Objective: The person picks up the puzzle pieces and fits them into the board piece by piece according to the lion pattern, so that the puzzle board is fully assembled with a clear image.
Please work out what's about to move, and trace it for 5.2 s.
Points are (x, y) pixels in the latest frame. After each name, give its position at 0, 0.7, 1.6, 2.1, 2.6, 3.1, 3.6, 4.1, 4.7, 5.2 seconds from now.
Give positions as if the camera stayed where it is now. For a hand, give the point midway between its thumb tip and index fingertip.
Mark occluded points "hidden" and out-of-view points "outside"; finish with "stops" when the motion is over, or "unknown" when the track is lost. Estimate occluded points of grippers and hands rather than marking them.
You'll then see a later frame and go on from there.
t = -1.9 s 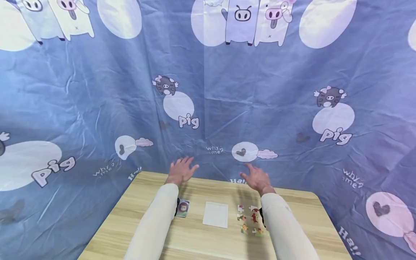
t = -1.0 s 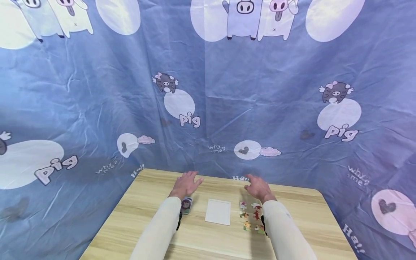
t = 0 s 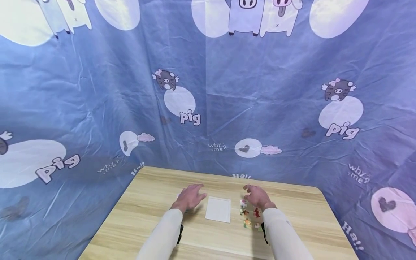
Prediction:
white puzzle piece with pink logo: (243, 203) (243, 203) (243, 203) (243, 202) (243, 200) (236, 194) (228, 194) (221, 196) (216, 198) (213, 198)
left hand: (208, 191) (212, 204) (213, 213) stops
right hand: (249, 195) (249, 201) (247, 205) (248, 206) (248, 204) (240, 197) (232, 198) (225, 199) (221, 201) (218, 201)

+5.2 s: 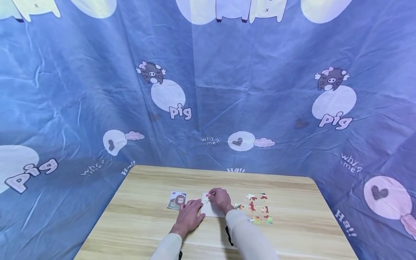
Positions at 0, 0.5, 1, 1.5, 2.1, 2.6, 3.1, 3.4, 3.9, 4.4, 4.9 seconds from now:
right hand: (213, 197) (212, 200) (211, 201) (221, 198) (235, 196) (248, 197) (252, 197) (255, 198) (256, 199) (256, 198) (253, 193)

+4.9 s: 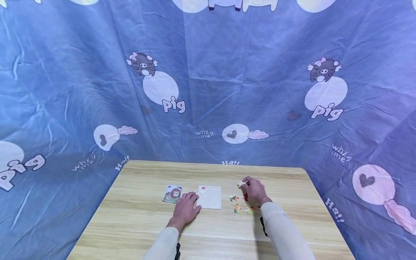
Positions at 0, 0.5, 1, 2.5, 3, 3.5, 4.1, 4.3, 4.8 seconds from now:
white puzzle piece with lion mane top: (242, 183) (234, 182) (229, 182) (215, 186) (212, 187) (211, 188) stops
right hand: (247, 185) (239, 184) (235, 184) (220, 188) (218, 188) (216, 190) (213, 189) (214, 191) (215, 193)

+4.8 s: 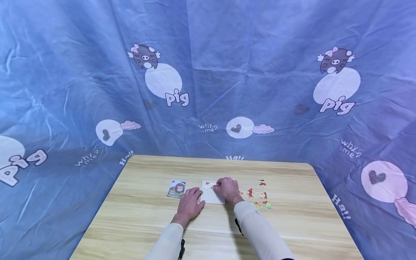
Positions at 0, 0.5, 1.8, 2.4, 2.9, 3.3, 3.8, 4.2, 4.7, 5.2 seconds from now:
right hand: (218, 188) (218, 188) (249, 180) (257, 181) (262, 183) (266, 184) (266, 183) (266, 186) (267, 187) (265, 182)

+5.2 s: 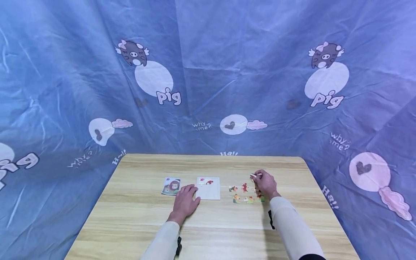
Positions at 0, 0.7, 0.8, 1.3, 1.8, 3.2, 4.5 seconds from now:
corner puzzle piece with red-brown mane: (254, 176) (245, 173) (243, 172) (236, 174) (226, 176) (216, 180) (215, 180)
right hand: (259, 177) (249, 174) (248, 174) (240, 175) (230, 177) (220, 181) (218, 183)

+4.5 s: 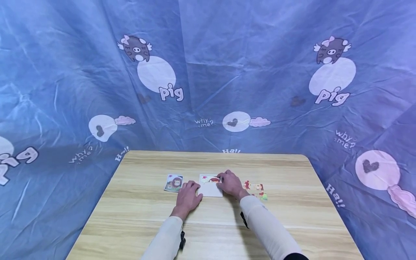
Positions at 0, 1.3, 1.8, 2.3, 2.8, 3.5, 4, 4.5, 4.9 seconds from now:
green and orange puzzle piece: (235, 187) (235, 187) (235, 187) (235, 185) (236, 184) (229, 181) (220, 181) (211, 183) (208, 184)
right hand: (221, 182) (236, 185) (238, 187) (239, 187) (241, 187) (233, 183) (224, 182) (216, 183) (214, 184)

